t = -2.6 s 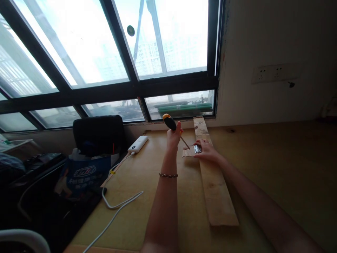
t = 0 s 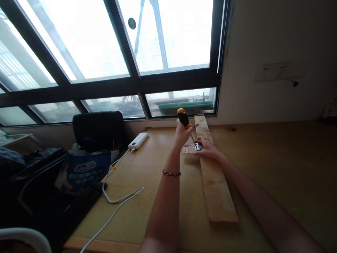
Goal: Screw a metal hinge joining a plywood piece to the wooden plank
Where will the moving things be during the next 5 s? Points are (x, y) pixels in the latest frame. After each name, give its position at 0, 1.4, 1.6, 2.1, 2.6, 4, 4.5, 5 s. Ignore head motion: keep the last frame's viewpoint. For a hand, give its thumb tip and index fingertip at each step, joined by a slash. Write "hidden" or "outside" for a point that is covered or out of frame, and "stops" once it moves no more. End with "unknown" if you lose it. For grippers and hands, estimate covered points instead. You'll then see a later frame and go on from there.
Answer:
yellow and black screwdriver: (187, 124) (187, 124) (187, 125) (187, 126) (188, 127) (189, 125) (195, 124) (195, 125)
left hand: (195, 127)/(186, 121) (196, 129)/(188, 125) (195, 131)/(189, 124) (197, 125)/(188, 130) (196, 127)/(188, 127) (197, 126)/(189, 128) (199, 126)/(196, 124) (202, 128)/(197, 125)

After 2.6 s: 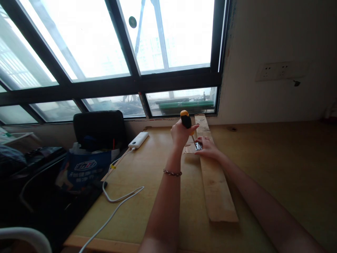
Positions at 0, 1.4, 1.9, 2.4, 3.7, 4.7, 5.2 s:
yellow and black screwdriver: (189, 126) (190, 125) (195, 123) (196, 124) (188, 127) (187, 125) (192, 126)
left hand: (196, 126)/(188, 126) (198, 125)/(189, 128) (200, 125)/(197, 123) (202, 127)/(197, 125) (196, 130)/(192, 122) (196, 127)/(190, 121) (200, 129)/(194, 122)
right hand: (195, 153)/(196, 141) (195, 153)/(196, 141) (195, 153)/(196, 141) (195, 153)/(196, 140) (195, 153)/(196, 141) (203, 149)/(202, 136) (202, 149)/(201, 136)

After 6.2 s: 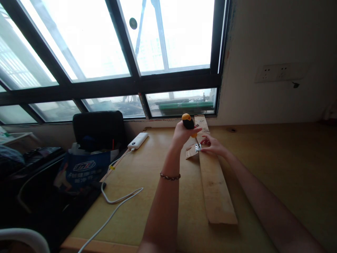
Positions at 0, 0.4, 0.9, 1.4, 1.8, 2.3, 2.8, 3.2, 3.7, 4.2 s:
left hand: (201, 130)/(195, 128) (199, 129)/(191, 127) (198, 132)/(192, 120) (201, 129)/(189, 119) (200, 131)/(192, 121) (191, 133)/(195, 123) (189, 129)/(188, 120) (189, 129)/(188, 121) (191, 129)/(189, 121) (200, 128)/(193, 121)

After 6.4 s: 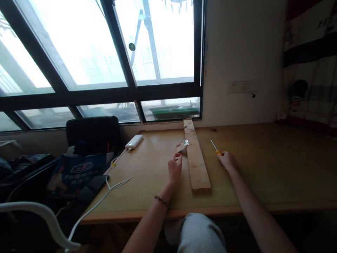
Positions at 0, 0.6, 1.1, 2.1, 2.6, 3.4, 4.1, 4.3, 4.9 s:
yellow and black screwdriver: (220, 153) (225, 153) (225, 158) stops
small plywood piece with metal hinge: (181, 146) (181, 146) (181, 146) (179, 142) (192, 146) (191, 142) (192, 142) (191, 141) (185, 142)
left hand: (181, 156)/(182, 156) (184, 159)/(185, 160) (184, 158)/(182, 155) (183, 154)/(178, 145) (190, 151)/(189, 146) (191, 152)/(192, 148) (191, 152)/(191, 148) (192, 152)/(191, 147) (192, 151)/(187, 143)
right hand: (217, 154)/(220, 157) (222, 155)/(227, 157) (209, 150)/(208, 147) (196, 150)/(194, 146) (197, 149)/(200, 141) (194, 150)/(195, 141) (196, 149)/(199, 139) (197, 146)/(200, 138) (195, 146)/(198, 135)

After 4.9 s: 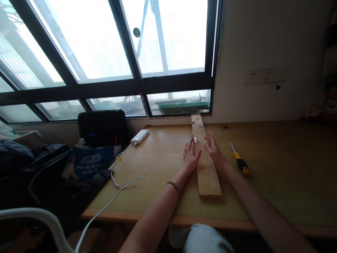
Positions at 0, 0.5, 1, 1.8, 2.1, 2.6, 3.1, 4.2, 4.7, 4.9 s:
small plywood piece with metal hinge: (193, 139) (185, 141) (188, 144) (186, 143) (185, 139) (200, 142) (200, 140) (200, 138) (198, 136) (195, 137)
left hand: (201, 150)/(196, 140) (189, 146)/(189, 143) (185, 147)/(188, 149) (184, 149)/(185, 145) (187, 147)/(186, 142) (195, 149)/(196, 143) (196, 149)/(198, 145) (201, 152)/(202, 146) (202, 151)/(199, 141) (202, 151)/(197, 141)
right hand: (205, 144)/(209, 132) (207, 147)/(209, 137) (207, 148)/(210, 138) (207, 148)/(209, 139) (207, 148)/(209, 139) (207, 148)/(210, 138) (206, 147)/(205, 140) (210, 143)/(212, 137) (205, 144)/(207, 133) (207, 144)/(209, 134)

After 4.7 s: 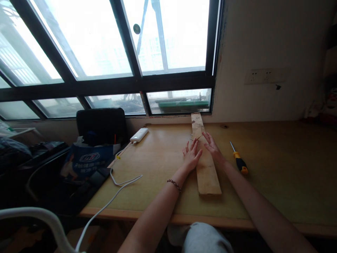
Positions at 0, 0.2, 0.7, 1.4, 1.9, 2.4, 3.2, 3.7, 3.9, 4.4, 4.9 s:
long wooden plank: (203, 153) (203, 153) (203, 153) (203, 153) (203, 153) (203, 153) (203, 153) (214, 151) (239, 147) (269, 123) (267, 117)
small plywood piece with metal hinge: (198, 135) (195, 137) (186, 138) (186, 143) (187, 143) (187, 144) (187, 143) (194, 137) (216, 131) (248, 116) (248, 112)
left hand: (202, 150)/(199, 140) (202, 150)/(197, 140) (188, 145)/(189, 140) (185, 144)/(191, 143) (185, 145)/(191, 144) (197, 151)/(196, 150) (197, 158)/(196, 150) (209, 156)/(205, 148) (237, 155)/(232, 145) (269, 136)/(259, 130) (269, 133)/(260, 126)
right hand: (205, 143)/(207, 132) (207, 144)/(209, 133) (208, 144)/(210, 136) (207, 145)/(211, 137) (208, 146)/(212, 138) (207, 148)/(205, 150) (208, 148)/(208, 154) unknown

